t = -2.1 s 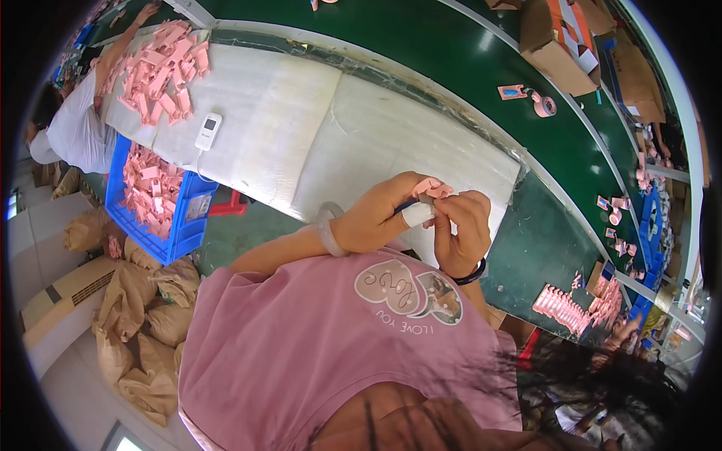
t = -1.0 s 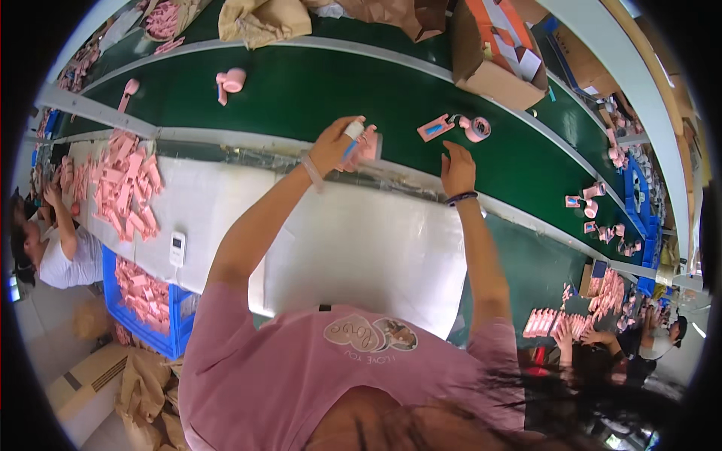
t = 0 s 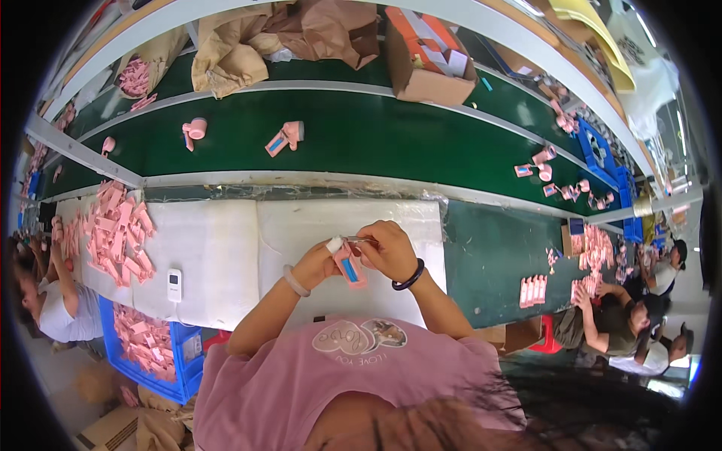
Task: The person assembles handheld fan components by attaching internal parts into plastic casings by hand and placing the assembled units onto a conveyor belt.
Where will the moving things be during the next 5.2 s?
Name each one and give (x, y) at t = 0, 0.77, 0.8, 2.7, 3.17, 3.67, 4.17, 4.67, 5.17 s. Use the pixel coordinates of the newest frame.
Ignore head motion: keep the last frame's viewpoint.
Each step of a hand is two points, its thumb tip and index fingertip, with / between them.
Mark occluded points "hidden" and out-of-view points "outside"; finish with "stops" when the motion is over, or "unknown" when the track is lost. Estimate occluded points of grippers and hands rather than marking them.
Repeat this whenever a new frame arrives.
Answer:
pink handheld fan assembly: (352, 260) (348, 311) (348, 312) (354, 312) (373, 245) (350, 147) (297, 118) stops
pink handheld fan assembly: (534, 171) (534, 171) (534, 171) (534, 171) (534, 171) (534, 171) (494, 152) (497, 163) (460, 195)
left hand: (338, 240)/(355, 240) (351, 288)/(357, 273) (352, 292)/(358, 274) (359, 298)/(364, 282) (355, 218)/(364, 213) (333, 133)/(337, 142) (272, 163)/(273, 148) (318, 203)/(324, 195) (398, 207)/(404, 181)
right hand: (361, 243)/(362, 237) (375, 291)/(376, 286) (374, 292)/(375, 287) (369, 297)/(372, 296) (395, 266)/(400, 251) (482, 199)/(483, 193) (498, 165)/(497, 161) (496, 161)/(496, 160) (447, 196)/(445, 189)

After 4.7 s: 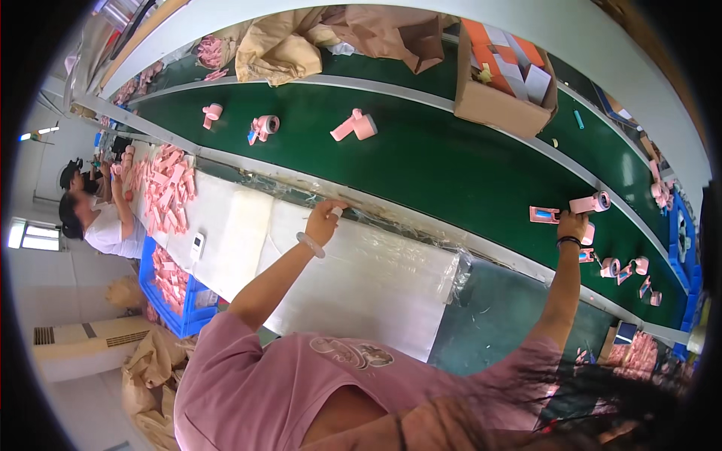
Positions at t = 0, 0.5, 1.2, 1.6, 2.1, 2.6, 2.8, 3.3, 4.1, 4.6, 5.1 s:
pink handheld fan assembly: (558, 220) (433, 257) (289, 346) (267, 354) (261, 365) (250, 374) (249, 375) (262, 379) (348, 373) (336, 370) (354, 339)
left hand: (335, 212)/(344, 206) (386, 249)/(397, 222) (324, 307)/(343, 316) (309, 331)/(326, 315) (304, 354)/(320, 341) (301, 364)/(320, 352) (308, 369)/(323, 352) (310, 368)/(322, 352) (353, 369)/(366, 355) (342, 363)/(357, 356) (364, 313)/(383, 305)
right hand: (565, 215)/(566, 214) (464, 250)/(463, 241) (356, 327)/(352, 317) (335, 345)/(330, 343) (327, 354)/(320, 352) (325, 359)/(317, 359) (324, 361)/(315, 361) (328, 366)/(318, 365) (361, 366)/(360, 366) (351, 367)/(346, 368) (376, 340)/(379, 334)

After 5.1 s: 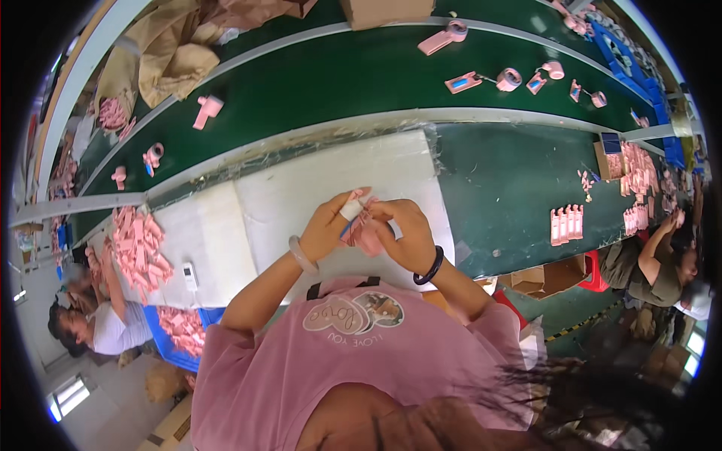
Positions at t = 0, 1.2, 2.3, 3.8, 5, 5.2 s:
pink handheld fan assembly: (361, 223) (230, 97) stops
pink handheld fan assembly: (484, 81) (397, 191) (360, 259) (339, 266) (328, 204) (325, 180)
left hand: (357, 200)/(370, 190) (373, 200)/(380, 155) (347, 212)/(366, 204) (358, 261)/(380, 234) (348, 183)/(359, 178) (337, 163)/(346, 148)
right hand: (381, 218)/(379, 207) (400, 165)/(399, 174) (381, 225)/(379, 213) (383, 245)/(379, 241) (374, 216)/(389, 182) (372, 216)/(376, 189)

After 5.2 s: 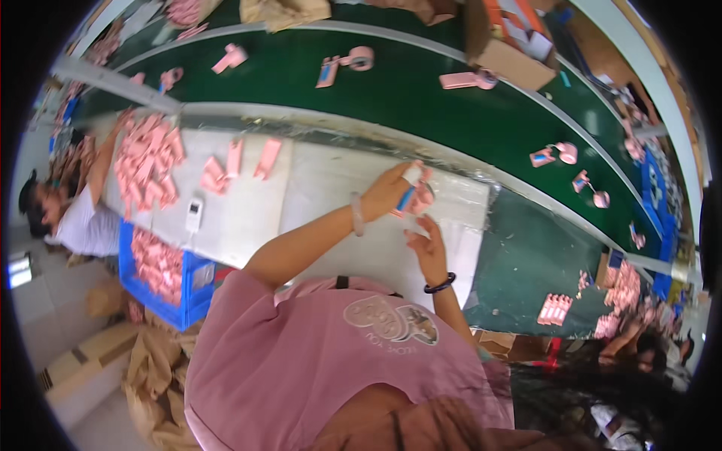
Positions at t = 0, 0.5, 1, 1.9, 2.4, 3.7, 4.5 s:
pink handheld fan assembly: (414, 195) (414, 92) stops
pink handheld fan assembly: (554, 154) (554, 154) (541, 158) (422, 196) (402, 220) (382, 224) (425, 252)
left hand: (416, 181)/(428, 171) (371, 86)/(368, 81) (367, 170)/(381, 158) (422, 169)/(431, 153) (422, 241)/(425, 218) (403, 232)/(414, 224) (422, 282)/(449, 258)
right hand: (414, 239)/(426, 216) (452, 218)/(454, 206) (544, 158)/(543, 142) (454, 193)/(458, 185) (430, 232)/(432, 225) (427, 256)/(434, 252) (440, 280)/(446, 279)

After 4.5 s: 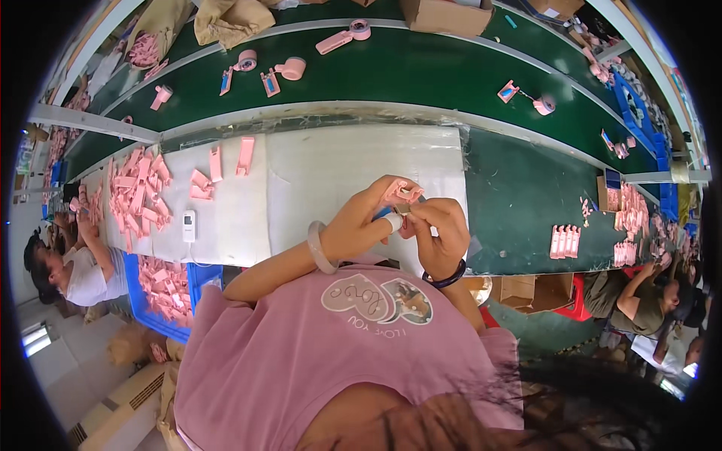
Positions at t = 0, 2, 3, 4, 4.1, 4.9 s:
pink handheld fan assembly: (400, 203) (406, 196) (412, 209) (389, 127) (390, 118) (308, 58)
pink handheld fan assembly: (526, 97) (526, 97) (526, 97) (526, 97) (526, 97) (427, 97)
left hand: (392, 219)/(414, 187) (396, 203)/(406, 193) (406, 215)/(415, 202) (387, 107)/(395, 105) (384, 95)/(391, 93) (362, 112)/(369, 107)
right hand: (413, 214)/(417, 208) (402, 211)/(407, 202) (413, 220)/(415, 215) (452, 141)/(454, 131) (459, 133)/(460, 122) (414, 127)/(417, 116)

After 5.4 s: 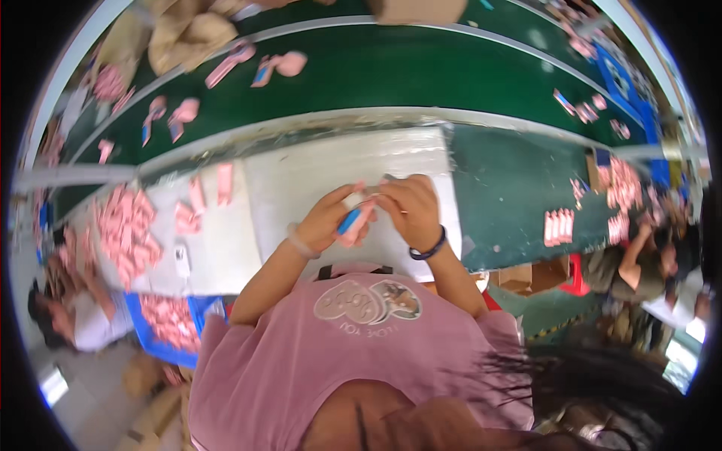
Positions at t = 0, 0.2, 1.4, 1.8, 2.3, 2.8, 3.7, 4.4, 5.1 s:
pink handheld fan assembly: (358, 219) (349, 210) (365, 221) (373, 218) (378, 216) (380, 217) (271, 86) stops
pink handheld fan assembly: (574, 107) (574, 107) (574, 107) (574, 107) (574, 107) (574, 107) (574, 107) (537, 86) (491, 224)
left hand: (355, 198)/(369, 192) (359, 199)/(365, 183) (376, 231)/(381, 201) (382, 228)/(385, 201) (385, 229)/(386, 200) (377, 220)/(386, 202) (228, 101)/(221, 100) (304, 145)/(311, 121) (368, 187)/(375, 179)
right hand: (380, 200)/(383, 189) (382, 211)/(382, 202) (389, 218)/(389, 214) (390, 219)/(391, 214) (394, 218)/(393, 215) (389, 217)/(390, 214) (444, 131)/(444, 123) (527, 95)/(528, 96) (384, 180)/(381, 172)

